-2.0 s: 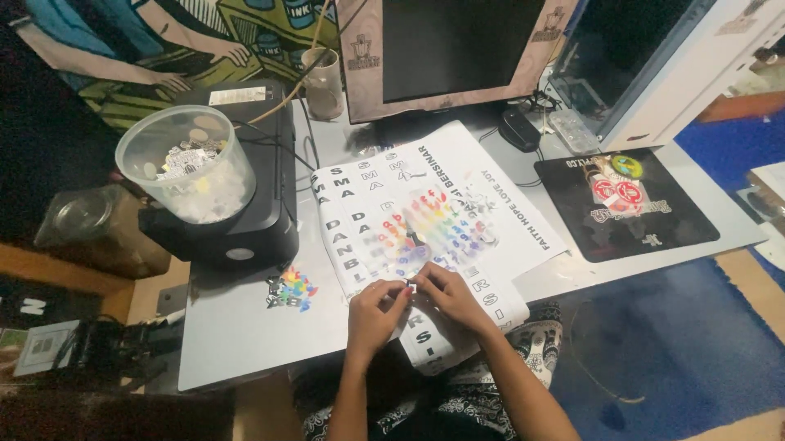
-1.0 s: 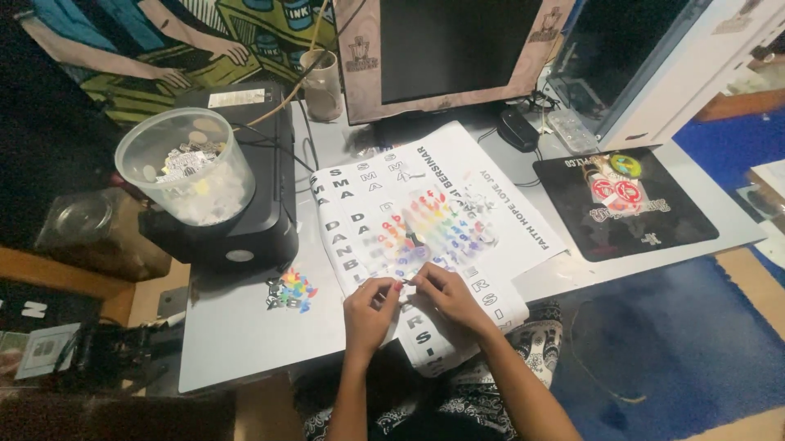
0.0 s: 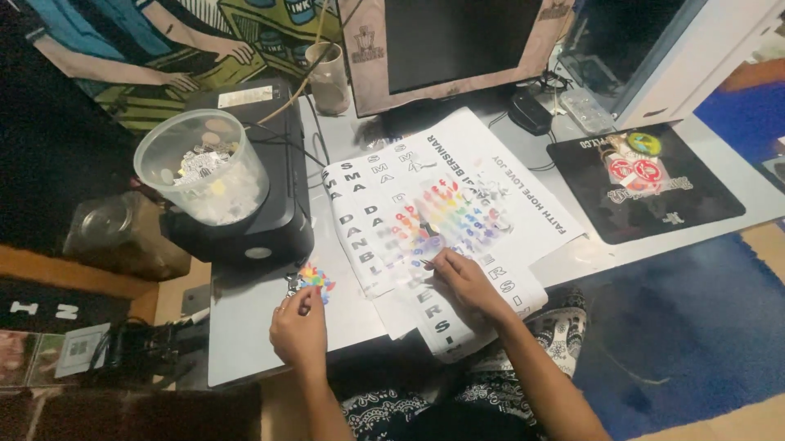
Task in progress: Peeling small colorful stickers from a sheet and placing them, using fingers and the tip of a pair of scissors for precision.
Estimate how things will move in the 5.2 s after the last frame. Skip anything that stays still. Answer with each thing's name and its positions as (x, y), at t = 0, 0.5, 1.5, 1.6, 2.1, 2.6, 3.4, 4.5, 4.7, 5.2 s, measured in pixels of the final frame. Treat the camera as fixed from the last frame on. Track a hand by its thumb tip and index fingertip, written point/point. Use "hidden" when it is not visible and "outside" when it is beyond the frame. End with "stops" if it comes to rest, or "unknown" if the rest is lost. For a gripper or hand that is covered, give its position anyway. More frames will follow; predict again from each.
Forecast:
small dark scissors: (429, 262) (433, 259) (446, 261) (443, 259) (453, 261) (453, 261) (424, 269) stops
left hand: (316, 294)/(313, 293) (317, 291)/(308, 295) (411, 261)/(409, 263) (410, 261)/(406, 262) (431, 280)/(422, 267) (410, 265)/(409, 263) (413, 270)/(408, 256) (412, 270)/(409, 264) stops
right hand: (437, 260)/(431, 272) (439, 255)/(430, 270) (453, 248)/(439, 267) (451, 250)/(439, 265) (427, 265)/(433, 262) stops

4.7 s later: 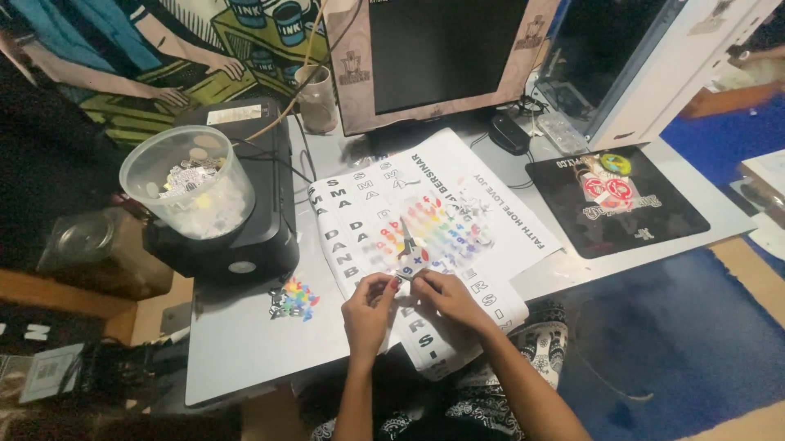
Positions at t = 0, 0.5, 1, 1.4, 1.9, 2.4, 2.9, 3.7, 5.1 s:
small blue number sticker: (406, 271) (406, 272) (406, 272) (406, 270) (399, 281) (407, 283) (407, 287) (403, 283) (402, 282)

